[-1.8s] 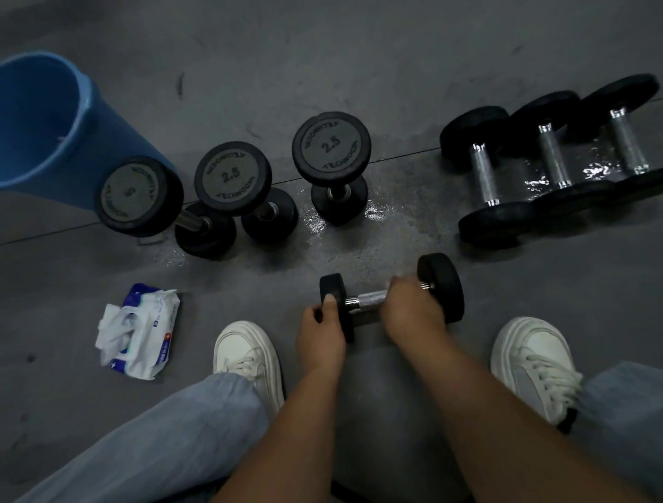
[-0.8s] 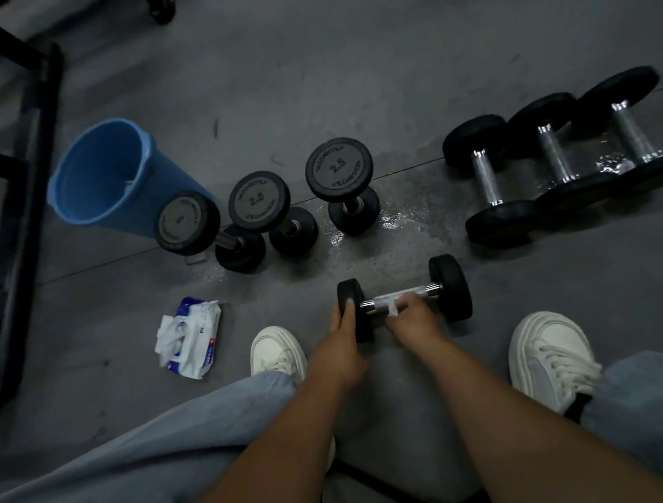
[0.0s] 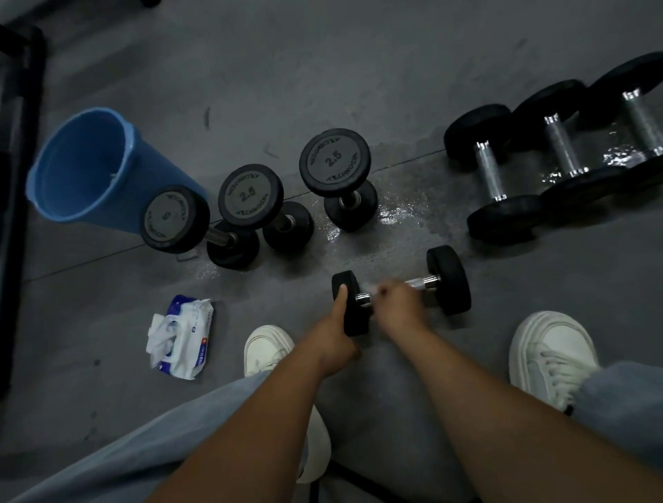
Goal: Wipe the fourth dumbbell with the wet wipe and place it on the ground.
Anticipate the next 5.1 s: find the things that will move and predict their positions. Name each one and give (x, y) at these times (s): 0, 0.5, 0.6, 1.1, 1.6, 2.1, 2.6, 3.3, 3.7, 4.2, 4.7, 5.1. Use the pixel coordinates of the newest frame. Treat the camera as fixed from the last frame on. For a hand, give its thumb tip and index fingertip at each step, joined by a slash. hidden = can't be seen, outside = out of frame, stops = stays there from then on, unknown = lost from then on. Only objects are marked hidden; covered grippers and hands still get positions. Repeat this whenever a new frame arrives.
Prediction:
black dumbbell with chrome handle: (400, 289) (392, 280) (393, 276) (391, 266) (393, 270) (397, 282) (400, 293) (403, 299) (404, 300) (406, 308) (410, 315) (411, 313)
white wet wipe: (371, 290) (410, 258) (383, 262) (378, 271) (377, 276) (404, 262) (383, 290) (397, 290) (383, 292) (403, 326) (391, 313) (396, 325)
left hand: (354, 353)/(341, 283) (359, 327)/(336, 258) (367, 323)/(341, 255) (360, 296)/(335, 240) (363, 299)/(334, 243) (357, 315)/(338, 274) (351, 291)/(328, 301) (338, 288)/(349, 308) (340, 290)/(347, 310) (343, 314)/(344, 314) (335, 299)/(373, 333) (350, 294)/(374, 326)
right hand: (376, 292)/(369, 296) (400, 270)/(398, 261) (380, 263)/(380, 267) (375, 269)/(371, 271) (374, 277)/(370, 272) (403, 261)/(400, 266) (382, 294)/(381, 294) (390, 285)/(387, 293) (381, 291)/(376, 300) (396, 330)/(396, 329) (392, 318)/(390, 312) (395, 323)/(396, 325)

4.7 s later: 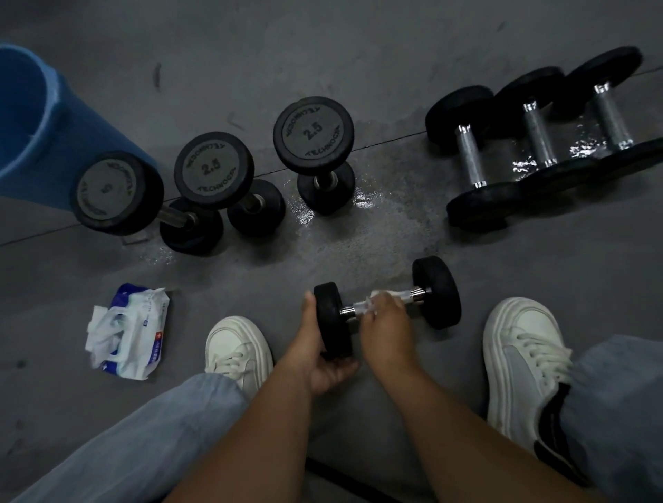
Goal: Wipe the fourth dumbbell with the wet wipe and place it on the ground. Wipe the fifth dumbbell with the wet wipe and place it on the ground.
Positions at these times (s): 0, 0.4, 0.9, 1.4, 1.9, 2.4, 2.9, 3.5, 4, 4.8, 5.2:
black dumbbell with chrome handle: (385, 304) (386, 302) (397, 299) (383, 302) (410, 182) (399, 131) (396, 139) stops
black dumbbell with chrome handle: (470, 157) (470, 157) (470, 157) (470, 157) (470, 157) (477, 155) (472, 165) (404, 269) (396, 296) (394, 291) (394, 290)
white wet wipe: (371, 303) (375, 315) (432, 247) (464, 250) (498, 100) (474, 124) hidden hidden (371, 299) (351, 283) (359, 318)
left hand: (313, 289)/(350, 323) (328, 283)/(351, 316) (401, 276)/(319, 249) (420, 357)/(391, 246) (467, 197)/(454, 102) (450, 122)/(425, 43) (537, 172)/(472, 203) (384, 315)/(352, 247) (355, 349)/(336, 274) (354, 342)/(337, 268) (353, 343)/(336, 268)
right hand: (372, 308)/(369, 302) (374, 313)/(374, 315) (432, 266)/(426, 254) (461, 304)/(443, 261) (504, 149)/(486, 118) (474, 135)/(474, 131) (458, 149)/(473, 157) (409, 258)/(406, 262) (366, 304)/(363, 295) (353, 296)/(348, 296) (359, 306)/(364, 303)

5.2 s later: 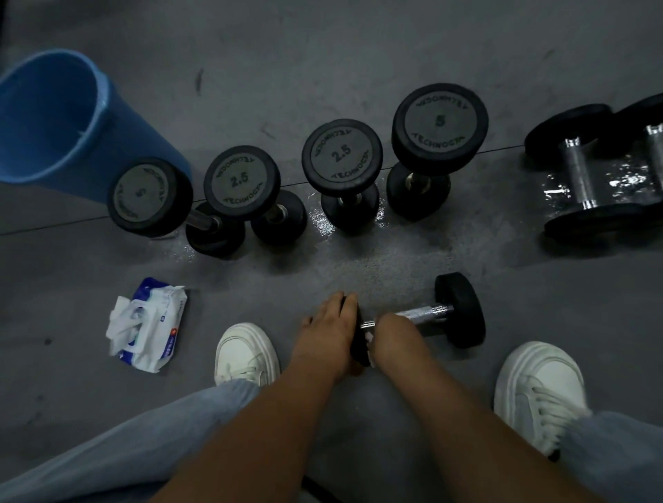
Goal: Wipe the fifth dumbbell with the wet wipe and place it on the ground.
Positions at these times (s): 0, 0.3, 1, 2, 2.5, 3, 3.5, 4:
white wet wipe: (369, 341) (365, 327) (364, 313) (365, 316) (366, 323) (362, 304) (368, 305) (380, 313)
right hand: (371, 330)/(376, 327) (370, 319)/(369, 329) (375, 320)/(371, 318) (370, 320)/(361, 320) (363, 323)/(363, 319) (365, 302)/(363, 313) (369, 309)/(368, 322) (380, 312)/(377, 313)

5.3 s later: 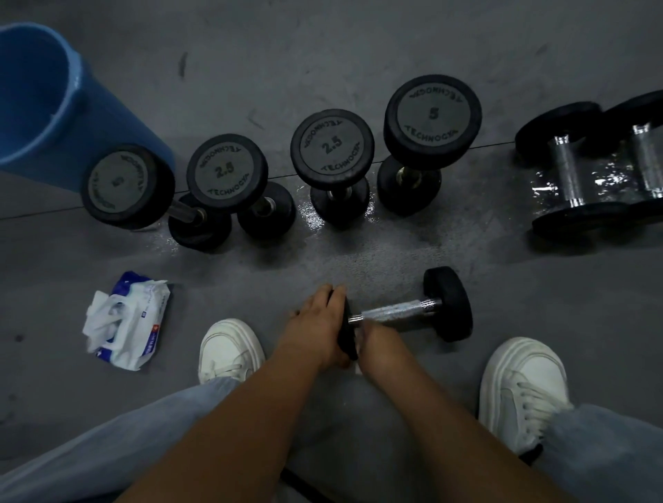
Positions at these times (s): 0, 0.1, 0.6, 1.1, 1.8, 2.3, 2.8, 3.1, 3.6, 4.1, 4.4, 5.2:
white wet wipe: (358, 365) (356, 330) (358, 333) (355, 315) (359, 322) (358, 326) (353, 304) (355, 307) (353, 308) (357, 333) (358, 329) (357, 310)
right hand: (354, 331)/(353, 329) (357, 320)/(356, 321) (361, 324)/(358, 333) (360, 314)/(363, 317) (358, 320)/(358, 332) (361, 327)/(360, 338) (357, 307)/(355, 320) (358, 311)/(356, 320) (362, 309)/(357, 310) (360, 327)/(360, 335) (360, 325)/(360, 333) (361, 312)/(360, 320)

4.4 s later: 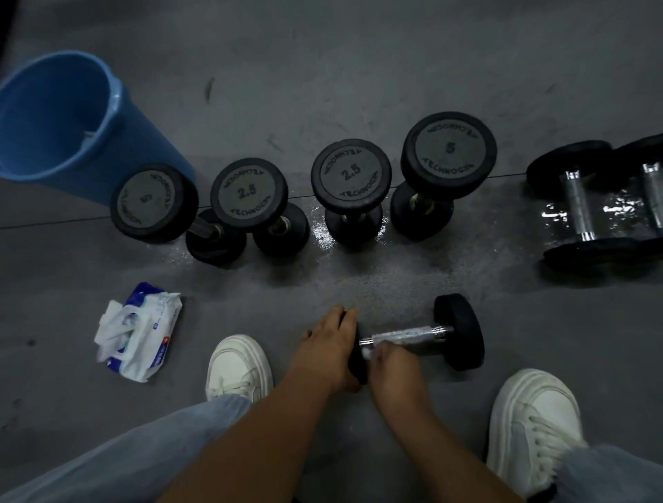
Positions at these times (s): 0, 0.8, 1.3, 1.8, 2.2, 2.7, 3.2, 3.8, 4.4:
black dumbbell with chrome handle: (407, 337) (407, 335) (407, 335) (406, 329) (407, 325) (406, 322) (404, 323) stops
white wet wipe: (369, 352) (368, 332) (366, 327) (364, 324) (367, 326) (366, 323) (369, 338) (370, 331) (434, 312)
left hand: (360, 381)/(354, 304) (358, 383)/(353, 304) (360, 380)/(354, 301) (359, 370)/(350, 301) (355, 368)/(350, 299) (350, 363)/(347, 292) (351, 365)/(348, 295) (352, 365)/(348, 295) (356, 369)/(351, 297)
right hand: (371, 347)/(370, 356) (372, 335)/(371, 343) (366, 325)/(363, 334) (372, 324)/(368, 333) (367, 326)/(364, 337) (370, 326)/(366, 328) (369, 332)/(371, 350) (371, 333)/(372, 330) (398, 348)/(432, 315)

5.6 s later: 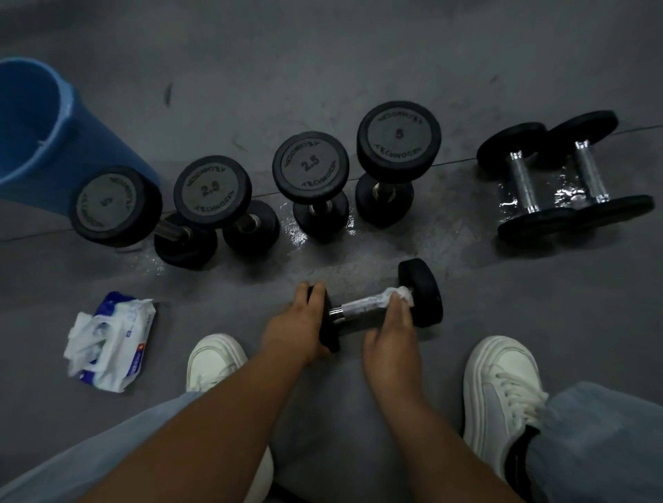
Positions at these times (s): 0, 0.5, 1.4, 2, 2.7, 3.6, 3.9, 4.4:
black dumbbell with chrome handle: (370, 305) (375, 308) (370, 325) (360, 314) (354, 311) (361, 310) stops
white wet wipe: (399, 297) (407, 311) (399, 294) (390, 278) hidden (393, 293) (390, 291) (384, 289)
left hand: (330, 352)/(320, 282) (333, 372)/(320, 295) (363, 382)/(323, 321) (363, 354)/(313, 311) (352, 342)/(306, 309) (343, 333)/(311, 294) stops
right hand: (380, 328)/(397, 287) (383, 339)/(403, 310) (400, 333)/(402, 304) (398, 305)/(386, 285) (392, 307)/(386, 300) (405, 326)/(397, 293) (399, 311)/(386, 294) (393, 307)/(389, 293)

